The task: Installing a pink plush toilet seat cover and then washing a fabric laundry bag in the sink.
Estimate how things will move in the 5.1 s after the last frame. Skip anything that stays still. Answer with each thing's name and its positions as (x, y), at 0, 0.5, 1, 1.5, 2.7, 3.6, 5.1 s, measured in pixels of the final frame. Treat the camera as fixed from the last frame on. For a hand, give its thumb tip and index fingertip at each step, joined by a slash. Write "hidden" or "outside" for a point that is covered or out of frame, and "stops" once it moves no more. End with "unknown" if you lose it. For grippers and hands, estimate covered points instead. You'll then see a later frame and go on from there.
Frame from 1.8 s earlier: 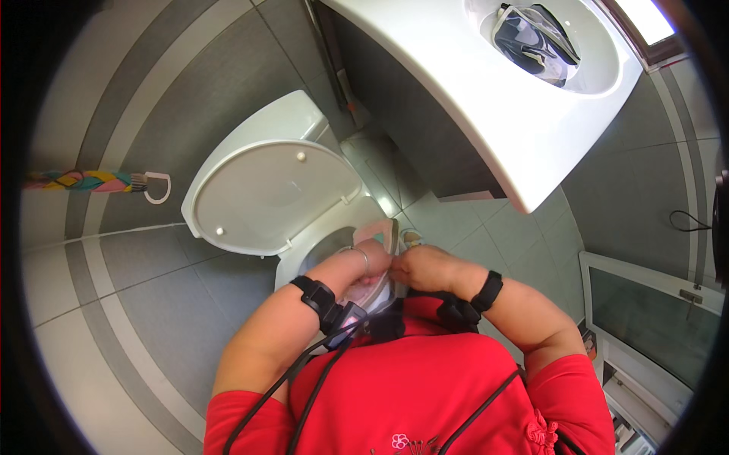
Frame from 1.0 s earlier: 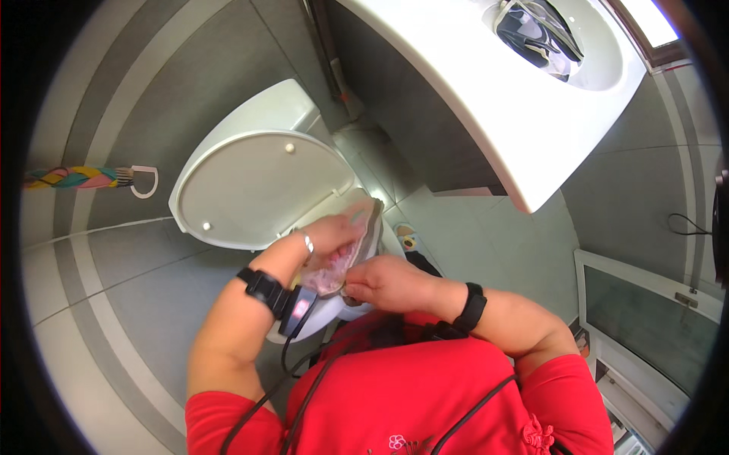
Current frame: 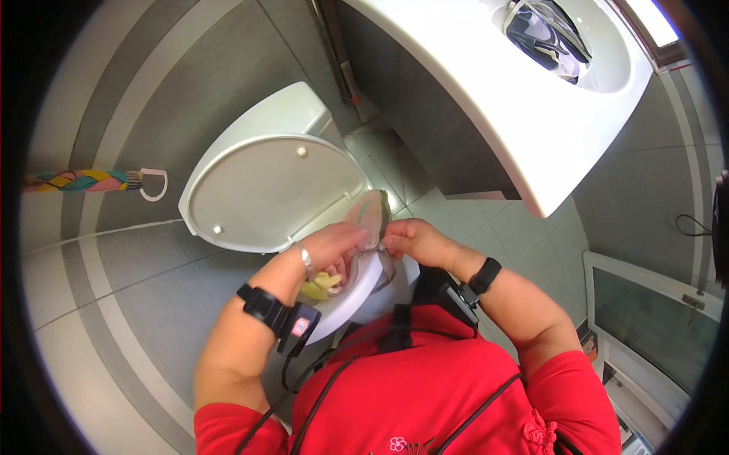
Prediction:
pink plush toilet seat cover: (370, 223) (375, 220) (370, 240) (357, 257) (354, 262) (361, 266) (342, 257)
white toilet seat ring: (347, 298) (361, 293) (345, 306) (346, 300) (359, 315) (336, 344) (314, 317)
left hand: (362, 226)/(360, 249) (379, 239)/(367, 256) (356, 283)/(356, 267) (349, 318)/(340, 283) (339, 315)/(346, 314) (362, 300)/(355, 289) (294, 300)/(309, 283)
right hand: (384, 239)/(380, 246) (391, 272)/(397, 268) (368, 298)/(372, 309) (370, 326)/(347, 323) (376, 264)/(386, 257) (378, 302)/(386, 302) (351, 283)/(354, 289)

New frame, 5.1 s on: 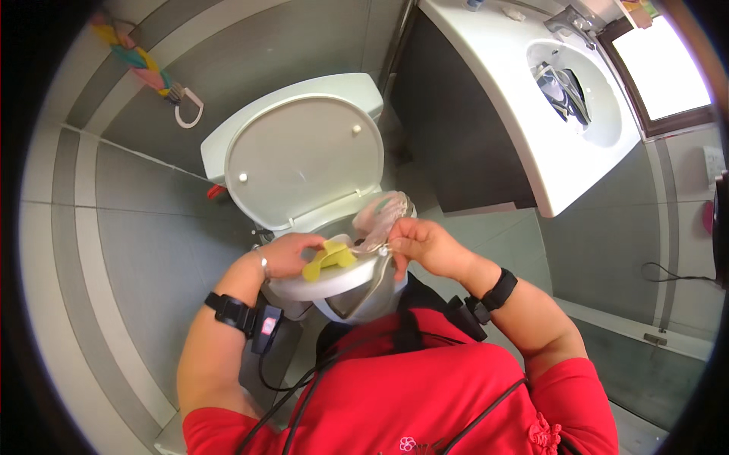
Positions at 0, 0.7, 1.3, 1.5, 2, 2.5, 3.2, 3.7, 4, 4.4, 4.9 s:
pink plush toilet seat cover: (378, 224) (369, 212) (378, 225) (378, 226) (374, 222) (373, 219) (361, 216) (363, 221) (377, 214) stops
white toilet seat ring: (335, 282) (328, 262) (356, 260) (354, 262) (343, 250) (273, 269) (339, 237) (332, 252) (334, 261) (339, 249) (338, 245)
left hand: (309, 266)/(327, 251) (333, 225)/(330, 216) (357, 249)/(348, 240) (365, 277)/(357, 244) (350, 256)/(351, 228) (347, 257)/(367, 220) (352, 241)/(347, 231) (366, 248)/(356, 247) (395, 230)/(385, 223) (391, 213)/(371, 210) (380, 200)/(373, 197)
right hand: (392, 245)/(393, 252) (397, 209)/(396, 217) (399, 214)/(396, 221) (396, 208)/(393, 217) (397, 215)/(398, 228) (402, 195)/(403, 215) (378, 193)/(390, 193) (372, 199)/(376, 191) (375, 194)/(378, 190) (379, 196)/(381, 191) (381, 194)/(383, 189)

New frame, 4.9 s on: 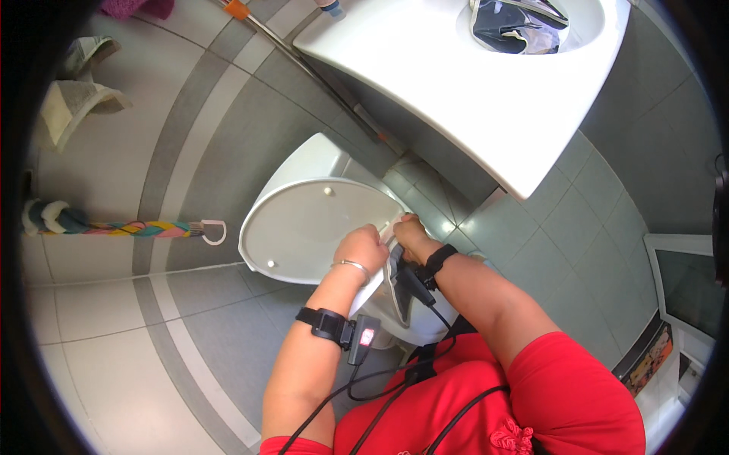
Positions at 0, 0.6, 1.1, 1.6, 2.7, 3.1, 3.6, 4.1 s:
pink plush toilet seat cover: (393, 248) (387, 245) (388, 248) (386, 247) (385, 244) (381, 248) (367, 253) (368, 261)
white toilet seat ring: (367, 290) (360, 298) (359, 300) (357, 300) (355, 300) (358, 301) (345, 297) (341, 306)
left hand: (380, 243)/(375, 241) (371, 260)/(368, 258) (361, 273)/(363, 268) (349, 291)/(349, 263) (342, 273)/(341, 282) (347, 286)/(340, 291) (351, 309)/(334, 288) (354, 307)/(340, 299)
right hand: (397, 228)/(403, 220) (393, 227)/(399, 220) (393, 228)/(400, 220) (394, 224)/(401, 216) (408, 241)/(400, 244) (376, 310)/(378, 306) (365, 305)/(364, 303) (381, 244)/(396, 240)

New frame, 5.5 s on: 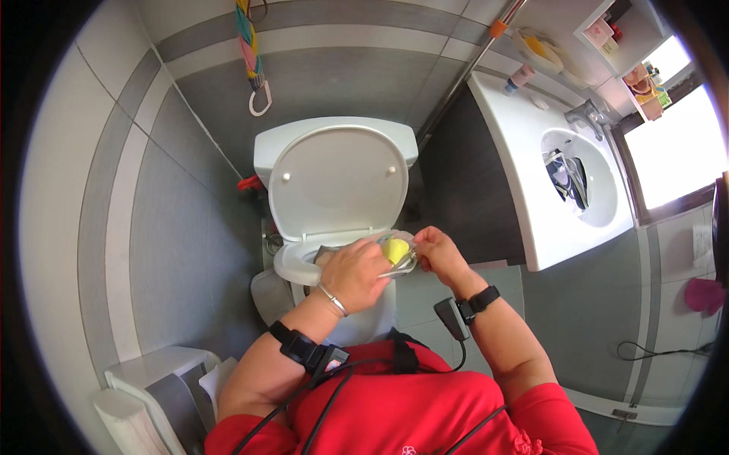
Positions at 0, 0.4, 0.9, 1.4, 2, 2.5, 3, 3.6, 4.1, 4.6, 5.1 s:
pink plush toilet seat cover: (390, 247) (382, 249) (377, 244) (397, 237) (400, 240) (402, 240) (404, 243) (409, 236) (407, 239) (407, 237) (407, 245)
white toilet seat ring: (302, 266) (301, 273) (301, 282) (316, 265) (316, 269) (317, 268) (361, 298) (382, 294) (385, 293) (387, 292) (378, 293)
left hand: (386, 281)/(387, 270) (387, 297)/(389, 286) (406, 294)/(405, 284) (405, 284)/(407, 271) (407, 286)/(406, 276) (406, 288)/(408, 277) (397, 266)/(396, 267) (412, 262)/(414, 264) (408, 269)/(412, 270) (411, 265)/(413, 265) (407, 258)/(409, 256)
right hand: (417, 242)/(418, 241) (414, 247)/(411, 261) (405, 250)/(400, 255) (426, 246)/(420, 245) (416, 262)/(419, 262) (416, 259)/(417, 267) (422, 257)/(419, 259) (423, 258)/(424, 263) (422, 264)/(424, 269) (422, 274)/(422, 276) (410, 285)/(411, 290)

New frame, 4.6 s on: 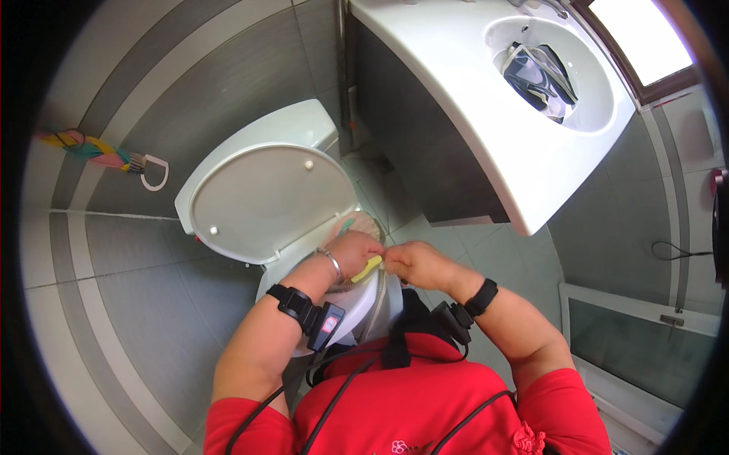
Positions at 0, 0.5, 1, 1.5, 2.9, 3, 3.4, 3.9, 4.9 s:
pink plush toilet seat cover: (359, 231) (356, 246) (341, 251) (349, 244) (319, 270) (320, 261) (318, 260) (296, 291) (332, 316)
white toilet seat ring: (358, 301) (344, 312) (327, 304) (328, 319) (274, 333) (290, 305) (284, 301) (283, 304) (297, 332)
left hand: (377, 258)/(380, 255) (368, 254)/(372, 249) (322, 294)/(312, 290) (360, 273)/(365, 259) (308, 319)/(301, 292) (307, 321)/(296, 291) (288, 304)/(285, 289) (281, 319)/(271, 293) (285, 335)/(270, 326)
right hand: (387, 272)/(390, 271) (367, 300)/(372, 304) (368, 261)/(370, 271) (375, 278)/(377, 288) (315, 297)/(319, 307) (309, 287)/(314, 297) (311, 309)/(307, 294) (316, 302)/(295, 288) (297, 328)/(293, 307)

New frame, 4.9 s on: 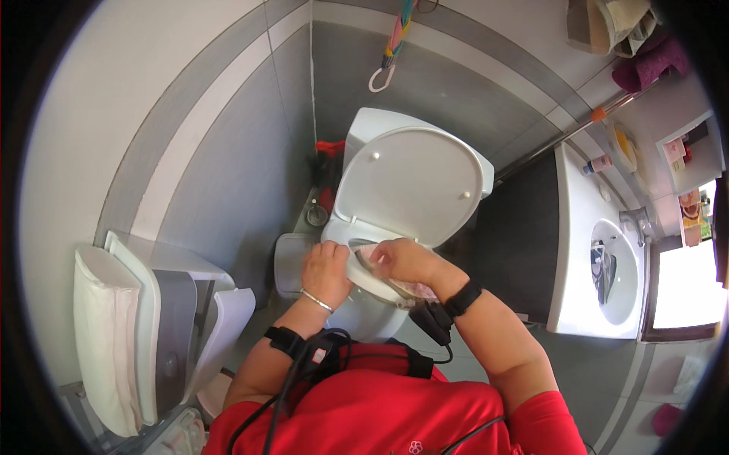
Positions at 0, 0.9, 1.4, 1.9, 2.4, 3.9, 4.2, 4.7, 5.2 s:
pink plush toilet seat cover: (404, 289) (393, 276) (385, 300) (394, 267) (393, 262) (383, 292) (380, 291) (390, 286) (381, 282)
white toilet seat ring: (362, 276) (360, 270) (363, 274) (382, 280) (380, 277) (364, 286) (361, 283) (341, 268) (344, 268)
left hand: (343, 270)/(346, 253) (338, 281)/(341, 272) (336, 255)/(345, 243) (361, 255)/(362, 256) (352, 242)/(353, 248) (340, 265)/(344, 257) (338, 258)/(343, 255) (328, 250)/(329, 247) (318, 264)/(313, 262)
right hand: (374, 273)/(379, 258) (378, 254)/(382, 245) (373, 263)/(363, 250) (414, 268)/(411, 256) (414, 293)/(409, 287) (403, 306)/(401, 304) (399, 307)/(395, 301) (360, 281)/(358, 274) (371, 272)/(375, 262)

